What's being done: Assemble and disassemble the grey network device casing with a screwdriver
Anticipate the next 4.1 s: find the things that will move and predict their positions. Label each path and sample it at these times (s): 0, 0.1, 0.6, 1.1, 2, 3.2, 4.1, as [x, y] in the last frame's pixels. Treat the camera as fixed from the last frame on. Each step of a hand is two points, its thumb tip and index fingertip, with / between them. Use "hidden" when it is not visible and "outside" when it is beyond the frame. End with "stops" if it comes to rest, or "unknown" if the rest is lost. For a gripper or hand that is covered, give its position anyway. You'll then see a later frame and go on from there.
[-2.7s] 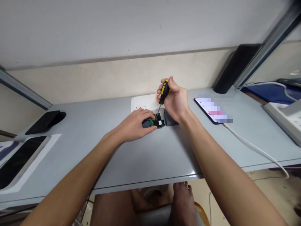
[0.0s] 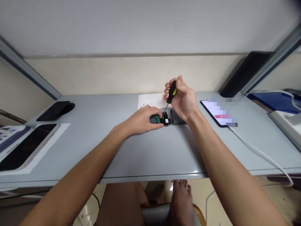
black and yellow screwdriver: [171, 94] [172, 93] [170, 92] [173, 89] [160, 97] [185, 94] [182, 90]
green circuit board: [162, 119] [162, 119] [161, 120] [161, 120] [155, 119] [155, 119] [160, 118]
left hand: [163, 126]/[161, 121] [163, 125]/[161, 121] [163, 125]/[162, 119] [163, 127]/[162, 115] [150, 110]/[148, 115] [161, 103]/[160, 108] [163, 124]/[164, 112]
right hand: [181, 64]/[173, 83] [182, 64]/[173, 81] [180, 67]/[170, 80] [187, 64]/[173, 80] [168, 73]/[161, 90] [200, 87]/[197, 87] [194, 73]/[188, 80]

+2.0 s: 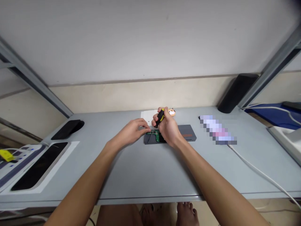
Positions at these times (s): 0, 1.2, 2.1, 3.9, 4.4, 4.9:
black and yellow screwdriver: [159, 119] [183, 113] [179, 112] hidden hidden [296, 127]
green circuit board: [157, 135] [157, 135] [161, 135] [166, 148] stops
left hand: [151, 129]/[149, 133] [161, 120]/[161, 124] [163, 141]/[164, 129] [150, 127]/[151, 129] [144, 121]/[145, 125] [140, 120]/[143, 124]
right hand: [165, 100]/[160, 112] [196, 106]/[193, 107] [188, 98]/[183, 104] [178, 202]/[179, 203] [177, 209]/[175, 205] outside/[255, 113]

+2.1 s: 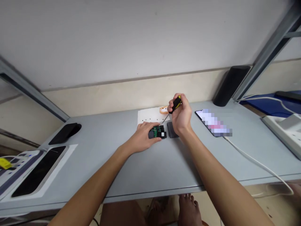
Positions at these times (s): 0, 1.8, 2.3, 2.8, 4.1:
black and yellow screwdriver: [174, 108] hidden hidden [276, 113] [175, 113]
green circuit board: [159, 132] [164, 144] stops
left hand: [161, 138]/[161, 126] [147, 125]/[149, 126] [140, 120]/[142, 123] [137, 119]/[140, 122] [160, 139]/[161, 144]
right hand: [182, 93]/[177, 100] [179, 195]/[180, 196] [179, 202]/[176, 198] outside/[241, 103] [190, 98]/[181, 108]

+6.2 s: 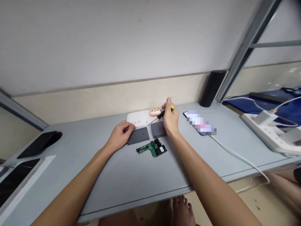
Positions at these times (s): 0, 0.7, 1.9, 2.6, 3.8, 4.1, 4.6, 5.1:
black and yellow screwdriver: [161, 115] [161, 116] [163, 120] [172, 145] [159, 131] [169, 109] [162, 110] [161, 112]
green circuit board: [153, 148] [155, 148] [155, 149] [153, 148] [144, 135] [146, 134] stops
left hand: [133, 125]/[135, 130] [153, 149]/[155, 146] [131, 128]/[129, 134] [125, 129]/[129, 131] [129, 132]/[131, 134] [128, 134]/[130, 135] [145, 137]/[147, 131] [147, 140]/[150, 129]
right hand: [168, 96]/[162, 109] [168, 98]/[161, 110] [157, 119]/[160, 123] [158, 152]/[150, 148] [143, 141]/[141, 134] [171, 90]/[162, 93] [163, 99]/[163, 111] [168, 99]/[164, 110]

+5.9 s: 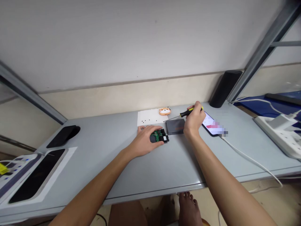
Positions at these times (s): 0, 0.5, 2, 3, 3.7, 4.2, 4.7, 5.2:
black and yellow screwdriver: [185, 114] [182, 116] [173, 121] [173, 123] [173, 124] [172, 123] stops
left hand: [162, 141]/[162, 131] [158, 131]/[160, 129] [162, 142]/[163, 132] [162, 143]/[161, 136] stops
right hand: [197, 102]/[189, 110] [191, 102]/[184, 111] [179, 104]/[176, 117] [175, 108]/[174, 120] [175, 108]/[175, 120] [173, 108]/[173, 120] [171, 109]/[172, 121] [169, 110]/[172, 121]

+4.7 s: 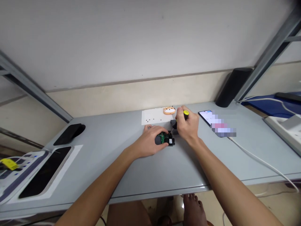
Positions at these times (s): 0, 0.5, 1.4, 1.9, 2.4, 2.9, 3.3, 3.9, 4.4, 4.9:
black and yellow screwdriver: [178, 123] [177, 124] [176, 123] [176, 121] [174, 122] [181, 121] [186, 120] [182, 120] [180, 119] [180, 119]
left hand: [166, 144]/[167, 137] [167, 144]/[167, 137] [168, 145]/[167, 138] [168, 145]/[166, 138] [168, 146]/[165, 140] [168, 145]/[165, 137] [167, 144]/[164, 138] [168, 142]/[166, 135] [165, 135]/[163, 137] [164, 135]/[164, 135]
right hand: [178, 108]/[179, 120] [176, 108]/[179, 120] [173, 108]/[177, 120] [171, 107]/[176, 117] [167, 107]/[174, 119] [182, 100]/[184, 116] [192, 96]/[188, 114] [188, 99]/[184, 115] [186, 98]/[182, 114] [185, 97]/[182, 114]

